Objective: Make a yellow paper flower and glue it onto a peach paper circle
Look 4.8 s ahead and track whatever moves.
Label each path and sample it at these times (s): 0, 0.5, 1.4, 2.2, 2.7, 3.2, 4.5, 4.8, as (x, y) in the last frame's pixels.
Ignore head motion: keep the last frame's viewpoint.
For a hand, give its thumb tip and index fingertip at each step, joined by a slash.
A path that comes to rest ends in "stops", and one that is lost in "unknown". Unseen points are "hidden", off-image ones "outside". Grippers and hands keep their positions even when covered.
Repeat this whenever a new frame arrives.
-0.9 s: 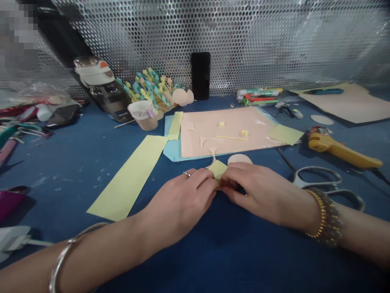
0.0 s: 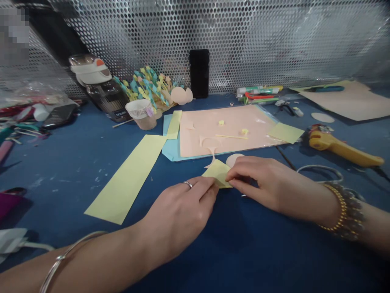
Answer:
left hand: (206, 198)/(217, 188) (207, 198)/(218, 188) (211, 186)/(213, 187) (206, 199)/(216, 191) (205, 199)/(217, 190) (205, 200)/(217, 190) (209, 201)/(215, 189) (210, 200)/(216, 187)
right hand: (232, 182)/(230, 186) (228, 187)/(226, 191) (227, 187)/(226, 191) (225, 186)/(229, 192) (226, 187)/(223, 191) (226, 189)/(224, 193) (233, 177)/(235, 183) (240, 170)/(238, 172)

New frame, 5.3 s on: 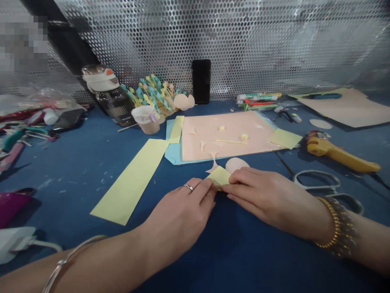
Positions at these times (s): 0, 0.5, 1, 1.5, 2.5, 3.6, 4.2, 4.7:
small yellow paper piece: (220, 177) (220, 175) (221, 175) (221, 175) (220, 174) (224, 167) (226, 165) (227, 167)
left hand: (206, 205)/(215, 191) (213, 203)/(217, 188) (213, 200)/(219, 186) (214, 202)/(218, 186) (213, 198)/(219, 178) (217, 167)/(218, 171) (223, 168)/(222, 174) (222, 171)/(222, 177)
right hand: (234, 194)/(231, 198) (233, 194)/(222, 190) (233, 197)/(228, 195) (231, 194)/(222, 186) (230, 189)/(227, 185) (232, 175)/(227, 173) (231, 164)/(226, 166) (231, 157)/(229, 163)

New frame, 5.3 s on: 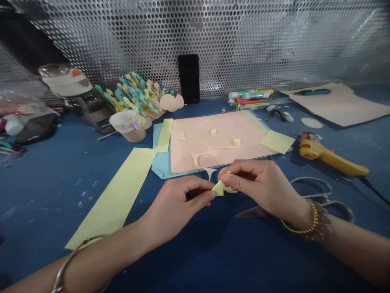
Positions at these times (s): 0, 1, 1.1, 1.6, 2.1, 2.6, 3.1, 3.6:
small yellow paper piece: (218, 188) (221, 182) (221, 182) (222, 185) (220, 183) (217, 177) (216, 178) (215, 180)
left hand: (214, 193)/(217, 195) (218, 188)/(224, 189) (218, 187)/(223, 187) (218, 188)/(219, 185) (221, 190)/(220, 183) (216, 183)/(211, 177) (215, 176)/(211, 181) (213, 175)/(211, 177)

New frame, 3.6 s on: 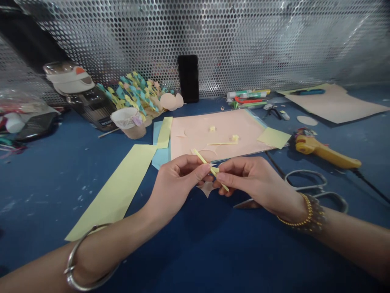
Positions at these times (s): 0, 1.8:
small yellow paper piece: (213, 171) (202, 167)
yellow hot glue gun: (325, 152) (270, 167)
left hand: (211, 166)/(209, 168) (203, 161)/(200, 167)
right hand: (215, 176)/(216, 180) (257, 176)/(253, 191)

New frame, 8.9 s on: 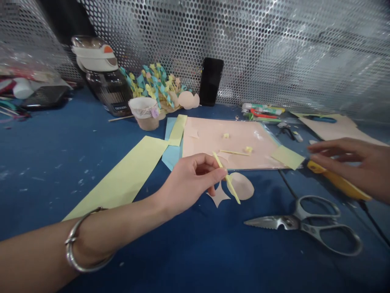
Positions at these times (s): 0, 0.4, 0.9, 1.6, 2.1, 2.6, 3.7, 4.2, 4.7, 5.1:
small yellow paper piece: (227, 177) (226, 176) (228, 177) (227, 176) (227, 176) (226, 177) (225, 177) (226, 178) (229, 180) (239, 185)
left hand: (228, 170)/(222, 177) (228, 172)/(222, 177) (229, 173)/(223, 177) (230, 171)/(223, 172) (229, 170)/(222, 174) (229, 170)/(218, 176) (228, 170)/(215, 176) (229, 170)/(216, 176) (234, 177)/(220, 177) (235, 186)/(232, 185)
right hand: (308, 161)/(308, 155) (228, 197)/(223, 197) (234, 194)/(229, 187) (234, 193)/(225, 180) (235, 192)/(225, 176) (237, 193)/(227, 179) (236, 193)/(228, 183) (236, 189)/(236, 179) (235, 187)/(230, 184) (240, 189)/(239, 189)

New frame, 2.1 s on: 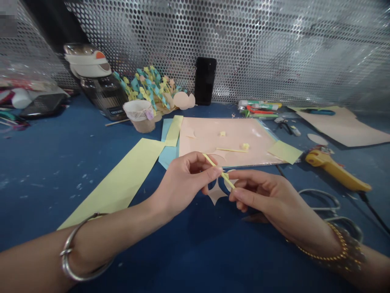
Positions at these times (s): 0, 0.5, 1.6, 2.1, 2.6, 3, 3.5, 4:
small yellow paper piece: (222, 173) (222, 174) (220, 174) (221, 175) (225, 177) (235, 182) stops
left hand: (223, 168)/(217, 172) (223, 167)/(213, 174) (223, 168)/(210, 174) (224, 167)/(211, 173) (228, 174)/(215, 175) (231, 182)/(228, 183) (230, 181)/(229, 185) (230, 182)/(227, 187)
right hand: (231, 189)/(221, 173) (232, 190)/(223, 177) (232, 190)/(224, 180) (232, 186)/(231, 176) (230, 184)/(227, 181) (236, 186)/(235, 186) (244, 182)/(236, 179) (240, 186)/(235, 182)

